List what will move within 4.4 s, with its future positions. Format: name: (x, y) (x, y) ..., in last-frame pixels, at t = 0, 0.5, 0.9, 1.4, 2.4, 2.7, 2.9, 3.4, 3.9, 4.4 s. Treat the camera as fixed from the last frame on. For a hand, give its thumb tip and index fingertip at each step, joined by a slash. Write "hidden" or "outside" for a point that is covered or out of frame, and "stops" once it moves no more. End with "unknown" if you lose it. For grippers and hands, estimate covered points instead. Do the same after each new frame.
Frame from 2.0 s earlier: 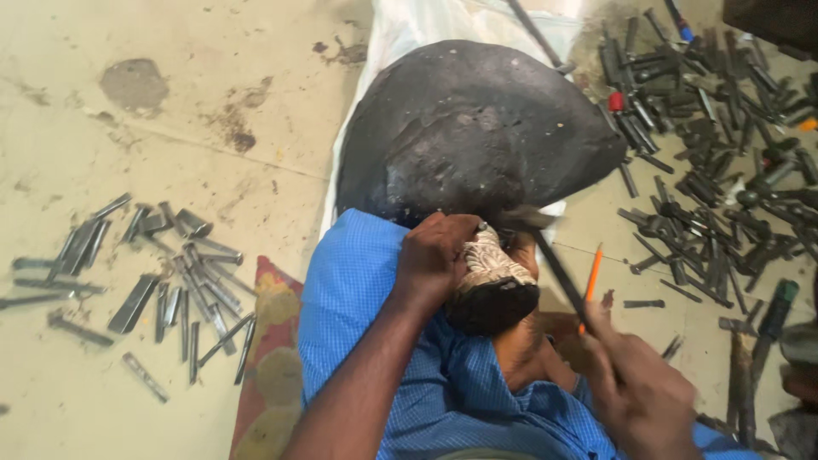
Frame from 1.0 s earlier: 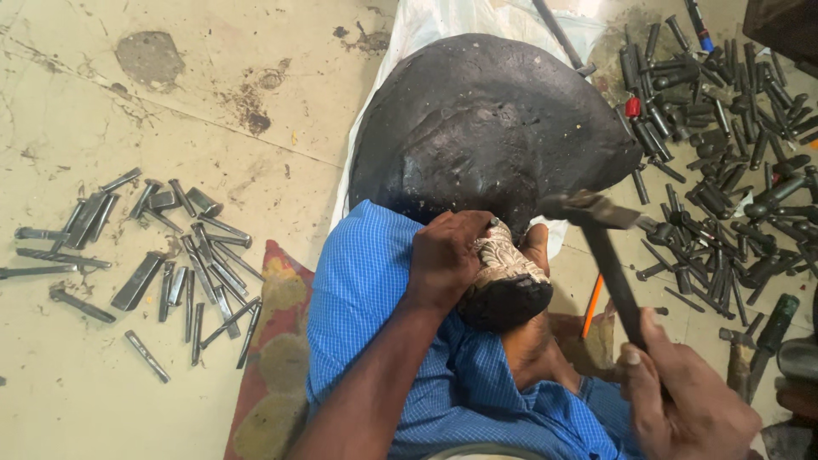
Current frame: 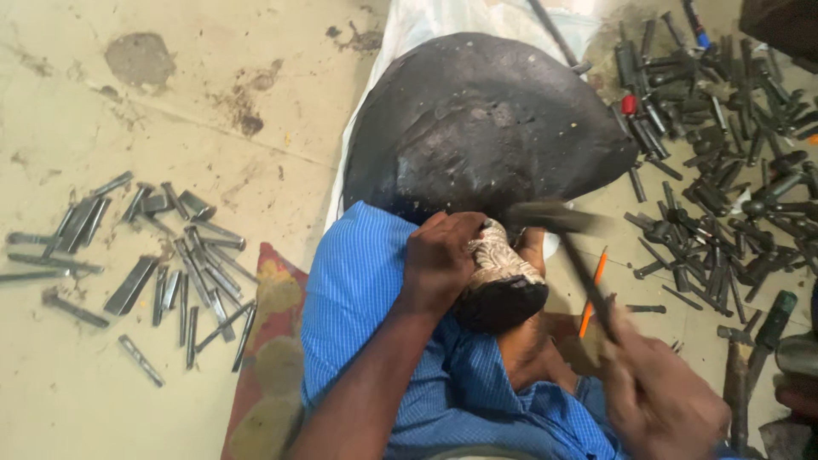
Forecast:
small hammer with dark handle: (591, 287) (565, 283) (674, 294) (538, 230) (544, 268) (582, 308) (563, 311) (536, 308) (607, 334) (554, 302)
engraved metal cup filled with black pitch: (500, 280) (499, 280) (498, 278) (482, 265) (466, 280) (481, 285) stops
small steel chasing punch: (486, 225) (483, 226) (473, 221) (428, 196) (414, 190) (478, 212) (479, 222) (485, 230) stops
left hand: (464, 239)/(482, 217) (464, 243)/(480, 215) (455, 241)/(470, 213) (437, 207)/(443, 197) (440, 203)/(443, 199) (471, 220)/(478, 209) (471, 234)/(480, 216) (464, 241)/(483, 223) (454, 241)/(481, 225) (452, 246)/(480, 227)
right hand: (618, 351)/(624, 317) (600, 360)/(600, 313) (637, 352)/(649, 325) (463, 304)/(531, 249) (507, 310)/(519, 300) (560, 362)/(584, 342) (543, 357)/(563, 331) (548, 364)/(563, 329) (561, 365)/(578, 330) (554, 356)/(566, 325)

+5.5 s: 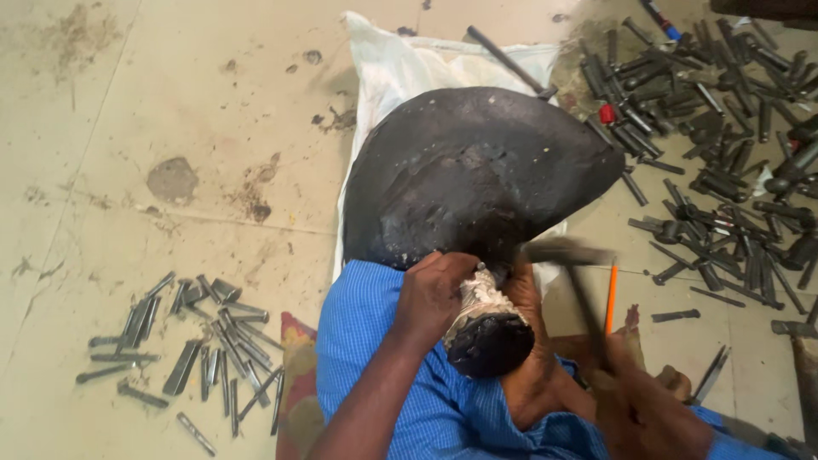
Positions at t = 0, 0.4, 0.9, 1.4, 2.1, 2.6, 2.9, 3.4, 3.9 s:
small hammer with dark handle: (591, 322) (617, 319) (579, 317) (624, 331) (574, 314) (557, 311) (664, 323) (597, 301) (609, 294)
small steel chasing punch: (479, 267) (455, 268) (478, 263) (480, 265) (478, 266) (472, 264) (436, 259) (476, 256) (480, 261)
left hand: (452, 284)/(473, 261) (438, 288)/(455, 261) (463, 280)/(474, 256) (469, 279)/(476, 260) (465, 287)/(476, 258) (460, 283)/(474, 259) (440, 280)/(446, 257) (472, 269)/(471, 250) (473, 272)/(477, 253)
right hand: (599, 380)/(610, 338) (630, 381)/(643, 338) (608, 378)/(614, 343) (620, 384)/(622, 347) (602, 372)/(605, 334) (594, 378)/(597, 341) (667, 387)/(670, 338) (622, 370)/(632, 330) (647, 369)/(649, 333)

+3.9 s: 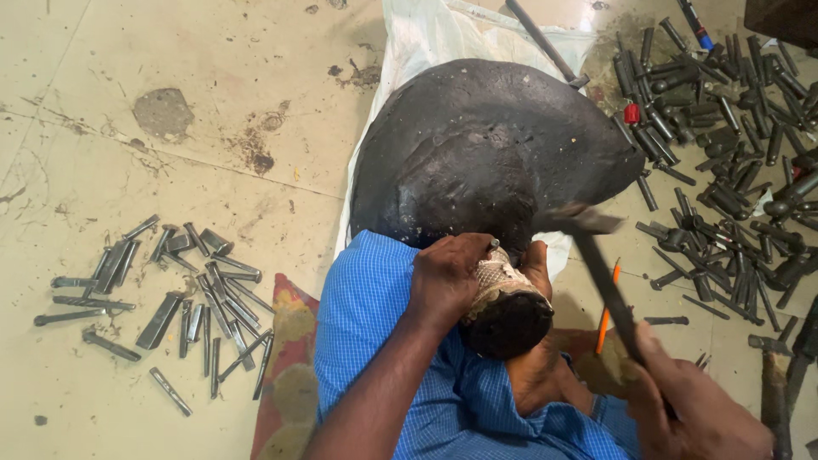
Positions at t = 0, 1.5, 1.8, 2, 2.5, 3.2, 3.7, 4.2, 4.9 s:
small hammer with dark handle: (611, 294) (621, 311) (663, 298) (659, 291) (604, 285) (601, 289) (573, 299) (561, 297) (595, 279)
small steel chasing punch: (492, 245) (494, 243) (471, 231) (434, 228) (486, 232) (492, 241) (489, 242) (484, 242) (482, 239)
left hand: (483, 256)/(489, 237) (481, 265)/(488, 239) (460, 251)/(470, 229) (446, 242)/(449, 229) (472, 253)/(483, 232) (478, 256)/(486, 236) (474, 260)/(484, 236) stops
right hand: (639, 370)/(644, 335) (606, 359)/(617, 331) (643, 361)/(667, 324) (653, 369)/(687, 323) (624, 361)/(632, 313) (615, 361)/(620, 320) (615, 364)/(619, 328) (607, 362)/(611, 321) (629, 353)/(636, 312)

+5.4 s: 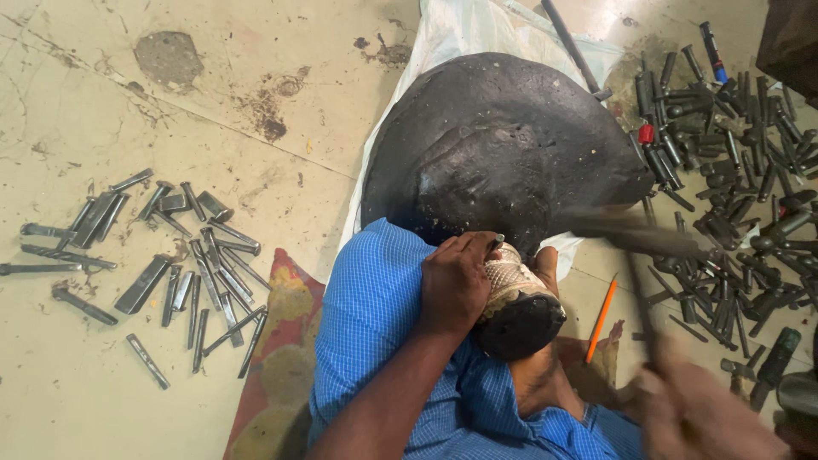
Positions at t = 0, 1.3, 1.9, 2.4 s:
small hammer with dark handle: (643, 307) (660, 289) (583, 406) hidden
small steel chasing punch: (497, 240) (471, 240) (260, 318) hidden
left hand: (488, 253)/(492, 234) (471, 253)/(476, 232) (285, 306)/(279, 303) (299, 305)/(283, 280)
right hand: (634, 368)/(646, 325) (657, 366)/(677, 331) (552, 375)/(549, 355) (550, 281)/(524, 237)

